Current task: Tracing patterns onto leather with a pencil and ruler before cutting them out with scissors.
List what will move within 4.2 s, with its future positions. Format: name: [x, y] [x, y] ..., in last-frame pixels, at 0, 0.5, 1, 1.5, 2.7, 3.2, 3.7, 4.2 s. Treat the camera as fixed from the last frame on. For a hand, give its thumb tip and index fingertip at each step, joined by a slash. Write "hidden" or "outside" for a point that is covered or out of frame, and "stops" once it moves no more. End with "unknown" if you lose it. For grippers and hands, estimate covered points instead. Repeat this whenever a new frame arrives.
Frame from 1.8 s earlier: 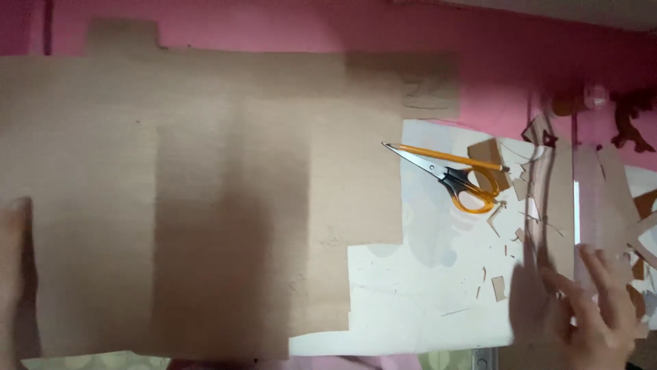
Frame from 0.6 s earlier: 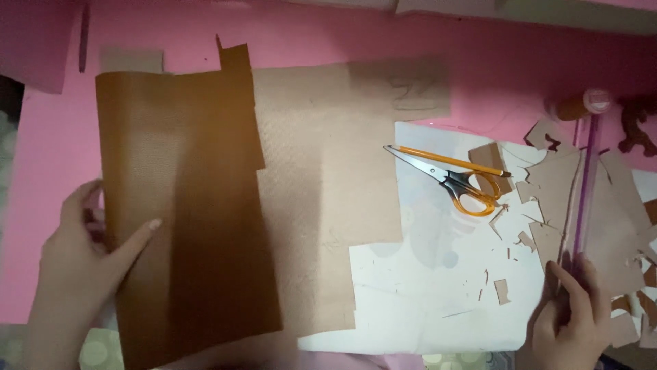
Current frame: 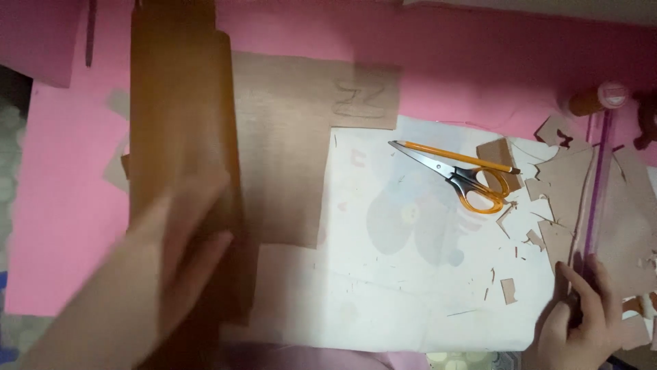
large brown leather sheet with beige backing: [226, 164] [228, 169] [286, 131] [318, 115] [304, 109] stops
translucent purple ruler: [593, 195] [594, 200] [595, 210] hidden [300, 246] [300, 247] [297, 240] [297, 239]
orange pencil: [456, 156] [456, 156] [456, 156] [456, 156] [501, 171] [562, 187] [393, 161] [391, 174]
left hand: [216, 233]/[212, 175] [178, 186]/[145, 141] [215, 87]/[241, 57] [259, 43]/outside [302, 268]/[290, 185] [310, 278]/[287, 185] [308, 268]/[284, 183] [307, 269]/[285, 182]
right hand: [573, 304]/[567, 268] [573, 311]/[567, 270] [577, 304]/[573, 278] [461, 337]/[498, 319] [501, 175]/[500, 169] [580, 166]/[564, 150] [350, 134]/[337, 147] [313, 158]/[335, 182]

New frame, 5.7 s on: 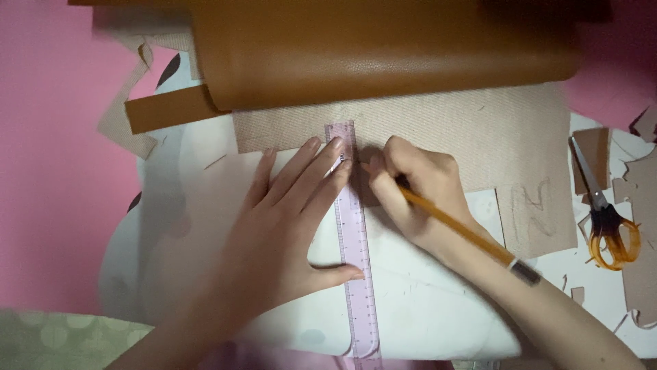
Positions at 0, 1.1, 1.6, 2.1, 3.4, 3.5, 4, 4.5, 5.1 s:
translucent purple ruler: [355, 247] [365, 238] [408, 242] [399, 242] [404, 239] stops
orange pencil: [452, 223] [441, 341] [510, 343] [493, 343] [519, 329] [550, 320] [486, 162] [479, 155] [471, 168]
left hand: [359, 277]/[346, 171] [386, 261]/[318, 178] [401, 259]/[349, 185] [398, 255]/[344, 178] [422, 269]/[349, 179] [421, 267]/[349, 178] [423, 266]/[350, 174] stops
right hand: [376, 165]/[401, 191] [380, 350]/[408, 302] [467, 321]/[486, 330] [442, 333]/[479, 335] [463, 316]/[481, 306] [497, 283]/[500, 286] [384, 152]/[420, 164] [390, 133]/[416, 170] [384, 140]/[415, 166]

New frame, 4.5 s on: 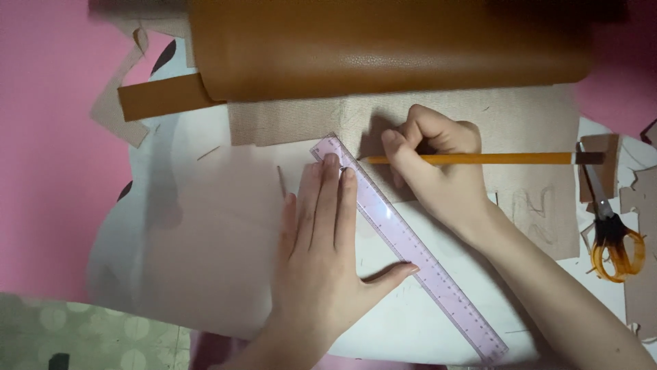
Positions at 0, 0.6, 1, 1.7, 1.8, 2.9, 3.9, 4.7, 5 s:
translucent purple ruler: [401, 241] [402, 241] [404, 241] [403, 243] [403, 243] [410, 259] [407, 260] [404, 264] [405, 266]
orange pencil: [480, 158] [472, 172] [473, 176] [473, 179] [472, 179] [472, 171] [469, 183] [498, 259] [504, 218]
left hand: [418, 266]/[346, 172] [418, 271]/[347, 172] [427, 272]/[347, 173] [422, 274]/[348, 172] [422, 274]/[349, 172] [418, 279]/[354, 180] stops
right hand: [388, 132]/[413, 171] [382, 139]/[413, 167] [381, 141]/[414, 169] [383, 144]/[418, 170] [384, 145]/[419, 169] [387, 146]/[425, 169] [384, 153]/[420, 174] [403, 220]/[445, 236] [420, 194]/[454, 215]

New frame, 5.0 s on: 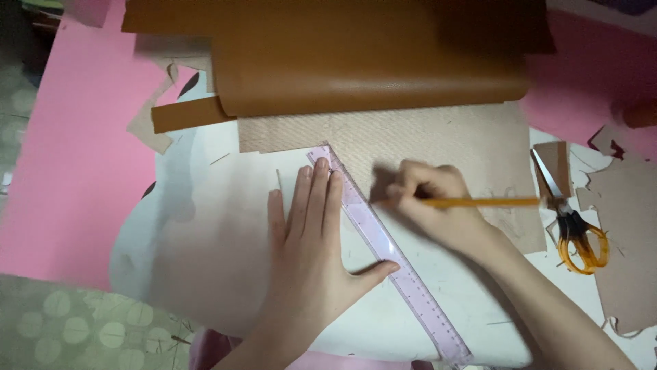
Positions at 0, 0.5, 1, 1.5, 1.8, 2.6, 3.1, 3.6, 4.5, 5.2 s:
translucent purple ruler: [385, 250] [362, 248] [363, 246] stops
orange pencil: [462, 202] [494, 169] [493, 170] [480, 163] [469, 168] [468, 165] [469, 164] [461, 178] [456, 186] [439, 251]
left hand: [397, 269]/[335, 175] [365, 280]/[348, 171] [364, 276]/[355, 172] [368, 279]/[345, 159] [366, 281]/[341, 159] [372, 279]/[346, 155] [368, 279]/[341, 155] [369, 279]/[352, 166] [372, 273]/[359, 174] [370, 273]/[359, 175]
right hand: [394, 187]/[423, 202] [427, 150]/[456, 167] [425, 150]/[457, 168] [403, 140]/[426, 162] [399, 140]/[420, 163] [402, 137]/[423, 159] [400, 137]/[422, 160] [394, 145]/[412, 170] [391, 150]/[412, 172] [400, 205]/[408, 219]

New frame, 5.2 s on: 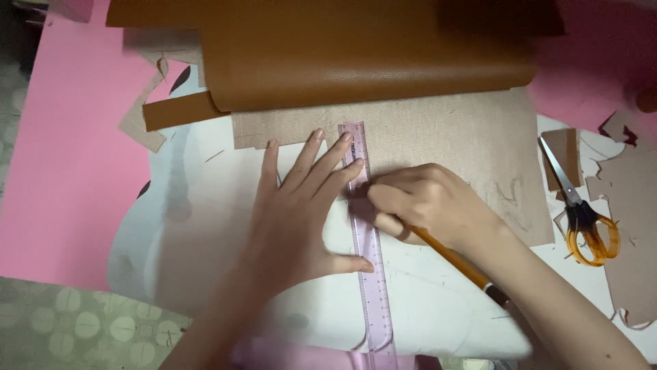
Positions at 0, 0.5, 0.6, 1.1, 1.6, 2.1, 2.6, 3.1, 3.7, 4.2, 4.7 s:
translucent purple ruler: [368, 243] [371, 251] [372, 252] [374, 251] [385, 250] stops
orange pencil: [441, 249] [436, 271] [479, 215] [522, 143] [514, 154] [515, 153] [513, 154] [511, 158] [508, 158] [488, 168] [475, 183]
left hand: [371, 271]/[358, 171] [373, 275]/[361, 174] [372, 276]/[360, 175] [375, 275]/[357, 171] [385, 276]/[374, 173] [386, 275]/[372, 164] [387, 277]/[372, 164] [389, 274]/[372, 163] stops
right hand: [401, 201]/[408, 216] [381, 210]/[401, 227] [392, 192]/[411, 211] [466, 98]/[476, 126] [451, 112]/[459, 128] [448, 112]/[460, 132] [445, 115]/[459, 132] [434, 120]/[454, 138] [421, 125]/[453, 152] [410, 138]/[435, 166] [402, 144]/[431, 170]

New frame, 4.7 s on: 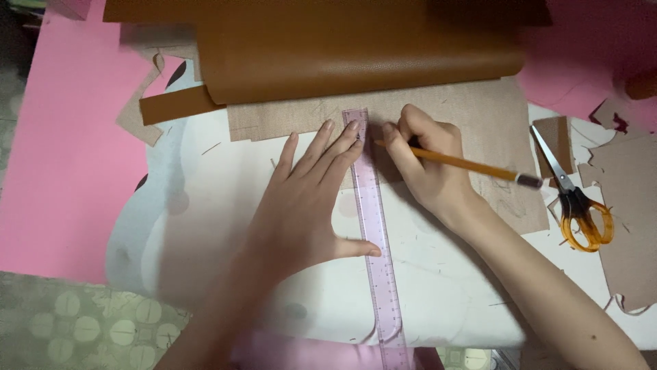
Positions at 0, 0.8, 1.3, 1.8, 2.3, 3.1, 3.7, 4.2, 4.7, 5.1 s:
translucent purple ruler: [375, 231] [374, 236] [354, 235] [359, 232] [357, 232] [359, 233] [360, 233] [359, 233] [344, 243] [343, 244]
orange pencil: [458, 162] [498, 139] [523, 110] [522, 111] stops
left hand: [377, 255]/[360, 142] [377, 254]/[354, 143] [354, 260]/[333, 150] [361, 261]/[343, 153] [355, 261]/[341, 156] [360, 261]/[342, 152] [359, 263]/[341, 154] [362, 262]/[342, 153] [347, 271]/[320, 162] [347, 273]/[318, 163]
right hand: [387, 127]/[415, 152] [411, 132]/[427, 157] [458, 87]/[482, 104] [457, 91]/[482, 111] stops

